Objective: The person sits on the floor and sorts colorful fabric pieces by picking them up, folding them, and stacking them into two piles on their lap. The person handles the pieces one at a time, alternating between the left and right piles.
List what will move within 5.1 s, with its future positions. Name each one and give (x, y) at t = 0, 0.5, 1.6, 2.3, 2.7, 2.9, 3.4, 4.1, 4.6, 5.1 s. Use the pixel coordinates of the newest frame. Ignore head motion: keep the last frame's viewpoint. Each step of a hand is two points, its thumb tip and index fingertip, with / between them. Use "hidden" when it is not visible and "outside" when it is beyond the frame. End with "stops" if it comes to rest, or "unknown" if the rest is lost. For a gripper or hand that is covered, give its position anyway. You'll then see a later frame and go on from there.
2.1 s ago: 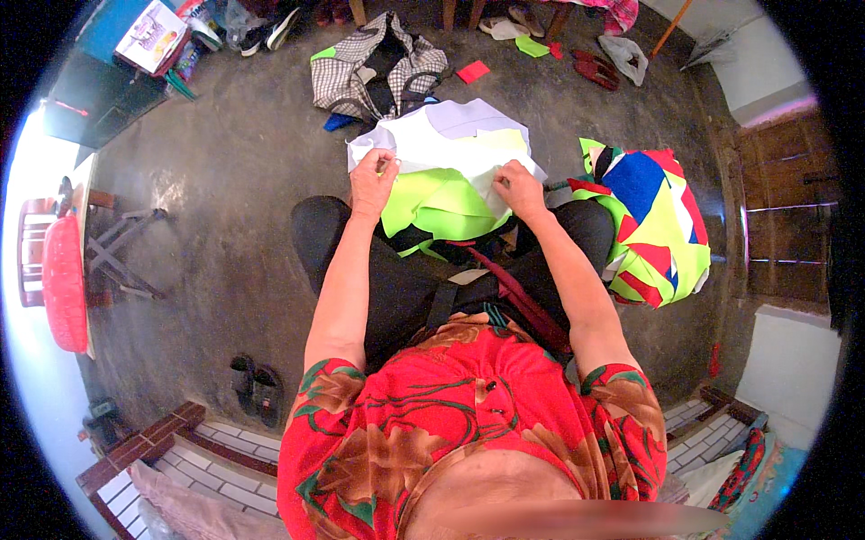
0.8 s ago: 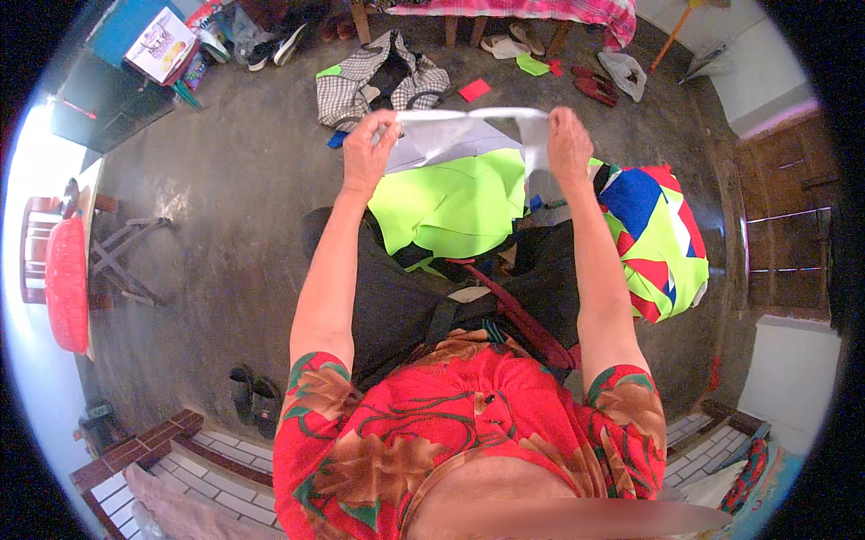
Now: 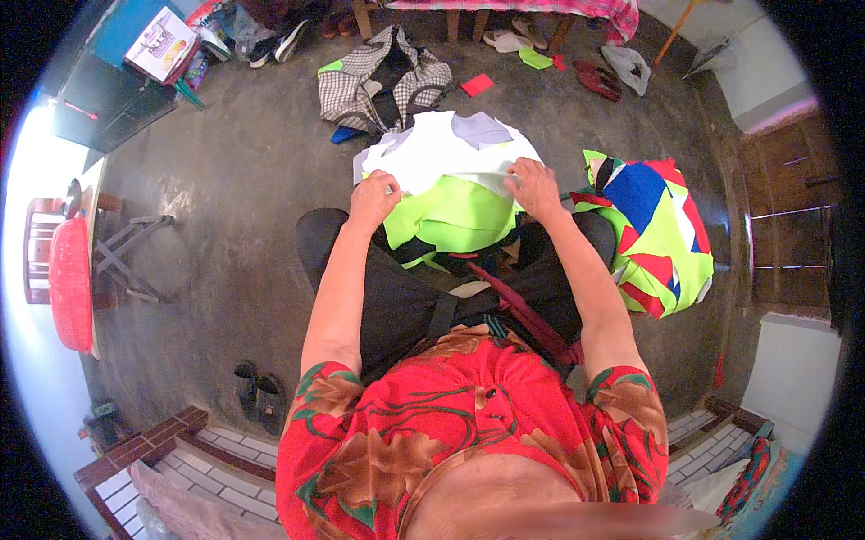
large white fabric piece: (439, 151) (434, 156) (452, 171) (453, 174) (455, 174) (454, 174) (446, 169) (450, 163) stops
left hand: (400, 195)/(393, 194) (382, 193)/(374, 192) (439, 193)/(436, 166) (448, 196)/(443, 159) (449, 195)/(438, 153) (449, 195)/(435, 153) (438, 173)/(410, 147) (444, 188)/(437, 155) (438, 184)/(428, 145) (430, 202)/(427, 162)
right hand: (507, 184)/(513, 171) (488, 200)/(493, 184) (514, 162)/(509, 153) (503, 161)/(505, 154) (507, 150)/(508, 143) (493, 157)/(491, 144) (481, 176)/(472, 147) (471, 192)/(467, 151) (523, 182)/(530, 140) (641, 269)/(663, 252)

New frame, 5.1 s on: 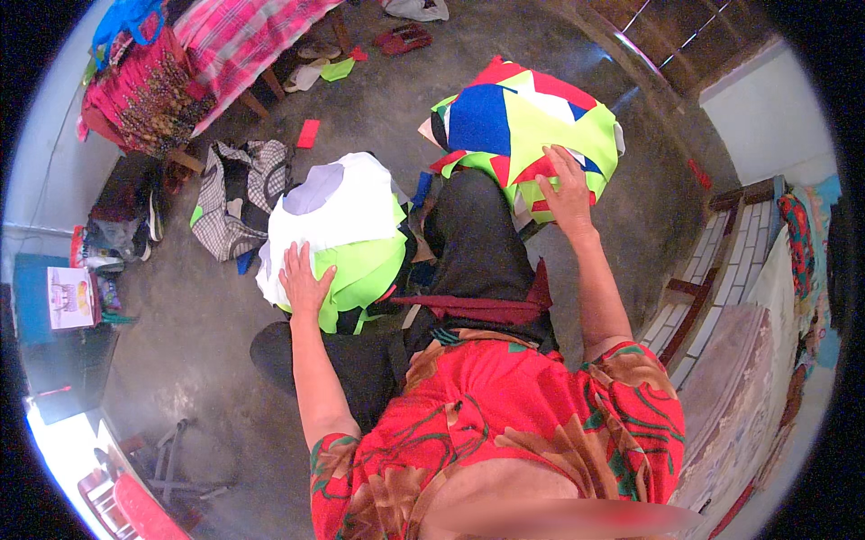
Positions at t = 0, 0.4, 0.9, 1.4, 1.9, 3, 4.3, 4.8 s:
neon green fabric piece: (531, 146) (532, 144) (534, 144) (420, 197) (347, 274) (352, 275) (314, 246) (334, 273)
left hand: (333, 271)/(304, 244) (331, 280)/(306, 254) (320, 297)/(305, 283) (332, 282)/(335, 277) (327, 281)/(335, 284) (334, 271)/(331, 277) (298, 247)/(296, 231) (326, 289)/(313, 275)
right hand: (539, 179)/(546, 147) (527, 176)/(526, 147) (532, 160)/(529, 149) (413, 177)/(409, 171) (367, 279)/(361, 275) (370, 261)/(360, 249) (371, 236)/(365, 229) (371, 234)/(365, 227)

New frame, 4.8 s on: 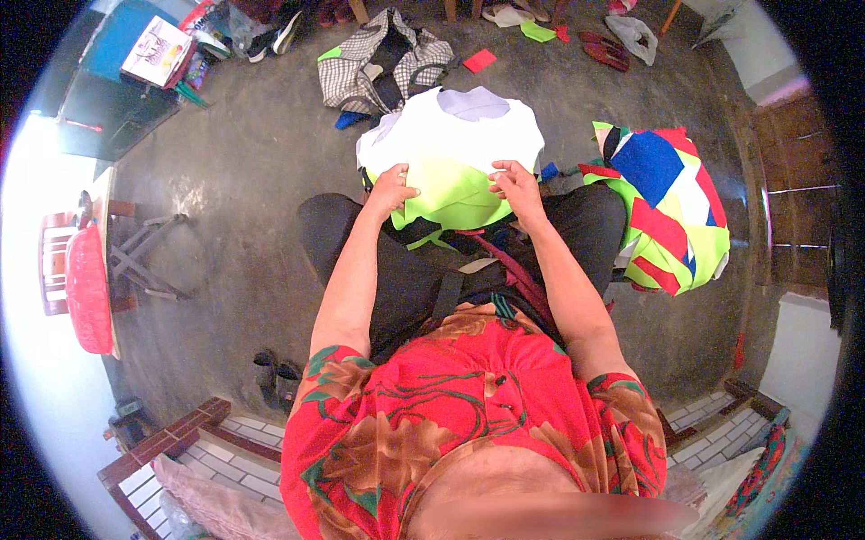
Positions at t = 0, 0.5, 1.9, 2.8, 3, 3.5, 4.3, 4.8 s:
neon green fabric piece: (443, 182) (442, 179) (450, 213) stops
blue fabric square: (647, 165) (647, 165) (652, 156) (443, 162) (468, 181) (462, 182) (459, 176) (465, 172)
left hand: (416, 190)/(412, 171) (404, 197)/(395, 172) (421, 201)/(416, 165) (428, 199)/(418, 164) (427, 201)/(423, 166) (428, 185)/(421, 172) (440, 184)/(441, 162) (442, 197)/(446, 163)
right hand: (496, 176)/(493, 166) (493, 183)/(491, 173) (651, 181)/(655, 177) (494, 149)/(485, 150) (502, 170)/(497, 171) (493, 176)/(494, 172) (487, 184)/(492, 183) (530, 180)/(534, 174)

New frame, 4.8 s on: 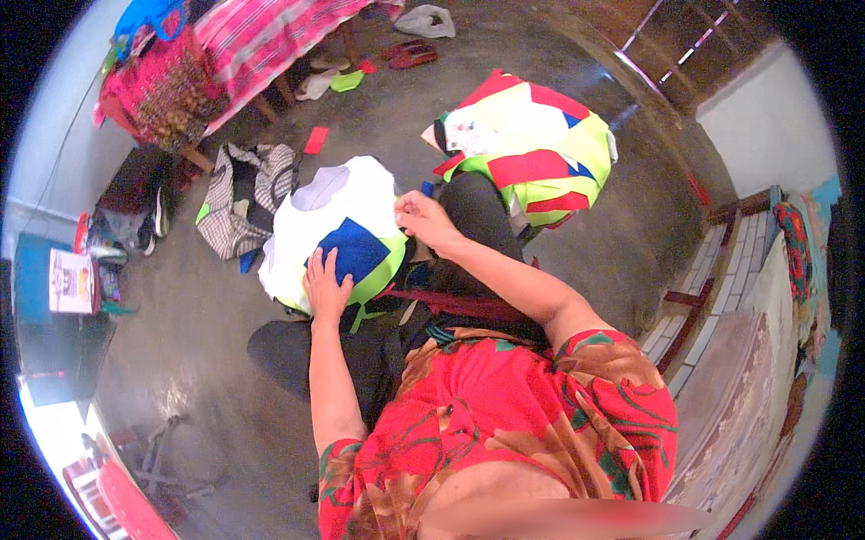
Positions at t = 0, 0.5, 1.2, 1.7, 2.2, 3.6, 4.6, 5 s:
neon green fabric piece: (589, 142) (589, 142) (587, 140) (469, 155) (382, 253) (373, 258) stops
left hand: (348, 278)/(332, 249) (344, 281)/(331, 251) (345, 279)/(331, 251) (352, 276)/(336, 249) (349, 277)/(339, 250) (343, 277)/(336, 274) stops
right hand: (398, 217)/(399, 209) (575, 165)/(589, 143) (583, 159)/(585, 150) (500, 131)/(487, 125) (395, 231)/(391, 230) (381, 250)/(371, 229) (551, 117)/(558, 106) (547, 98)/(550, 96)

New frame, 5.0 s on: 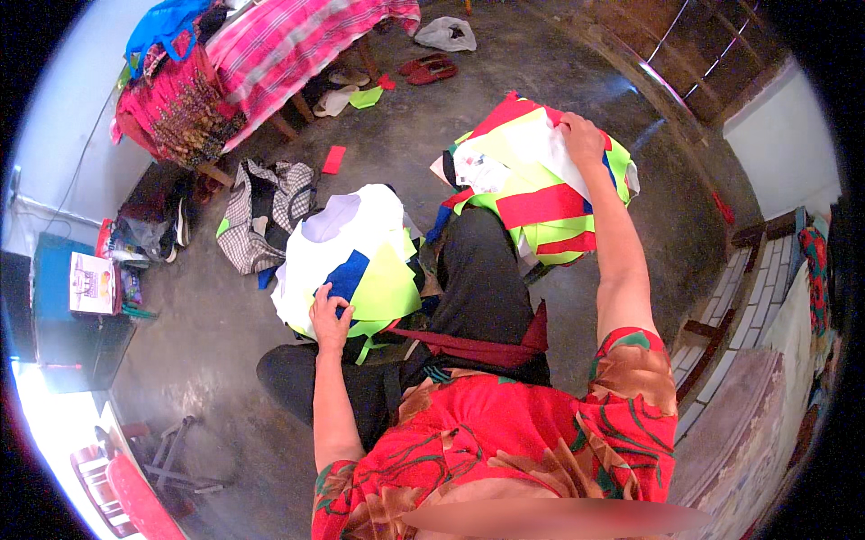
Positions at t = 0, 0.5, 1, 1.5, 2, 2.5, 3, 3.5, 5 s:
red fabric piece: (562, 121) (549, 142) (549, 134) (567, 126) (423, 228) (384, 291) (325, 244) (325, 204) (343, 242)
small white fabric piece: (558, 154) (558, 154) (537, 148) (553, 125) (412, 231) (389, 297) (363, 253) (348, 206) (338, 222)
left hand: (351, 312)/(343, 308) (351, 310)/(343, 306) (352, 308)/(344, 305) (355, 304)/(347, 302) (353, 296)/(345, 290) (369, 308)/(376, 282) (342, 257)/(340, 240) (324, 228)/(315, 212) (358, 306)/(335, 283)
right hand: (564, 123)/(567, 120) (540, 167)/(544, 154) (546, 152)/(549, 146) (560, 135)/(564, 131) (447, 179)/(427, 182) (391, 258)/(381, 264) (405, 243)/(405, 238) (403, 246)/(402, 236) (439, 225)/(436, 216)

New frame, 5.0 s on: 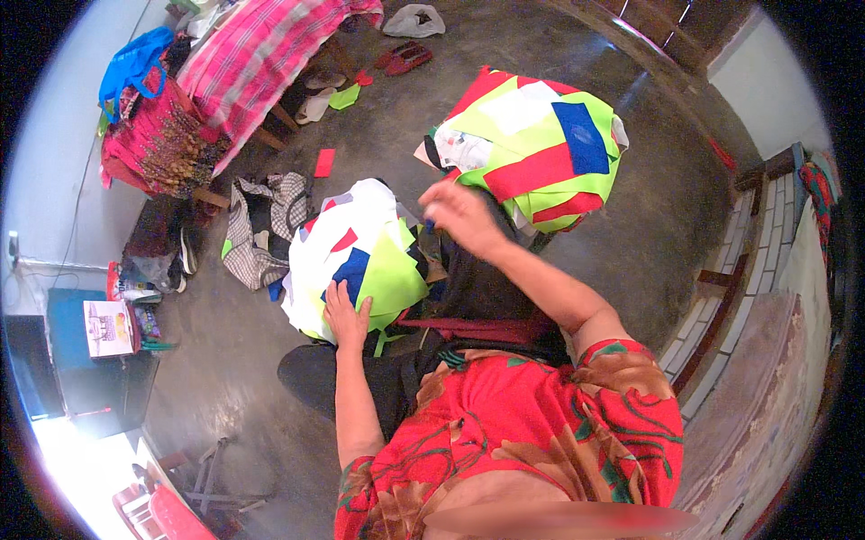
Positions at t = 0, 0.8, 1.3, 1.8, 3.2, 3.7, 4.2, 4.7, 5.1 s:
blue fabric strip: (581, 138) (580, 116) (395, 279) (397, 299) (359, 314) stops
left hand: (368, 301)/(342, 281) (370, 298)/(345, 280) (365, 298)/(379, 288) (386, 304)/(377, 289) (375, 329)/(370, 339) (379, 320)/(365, 312) stops
right hand: (433, 208)/(429, 200) (587, 126)/(591, 122) (400, 246)/(390, 254) (402, 283)/(394, 275) (400, 274)/(395, 266) (396, 279)/(391, 270) (428, 204)/(422, 193) (496, 133)/(504, 112) (504, 128)/(508, 116)

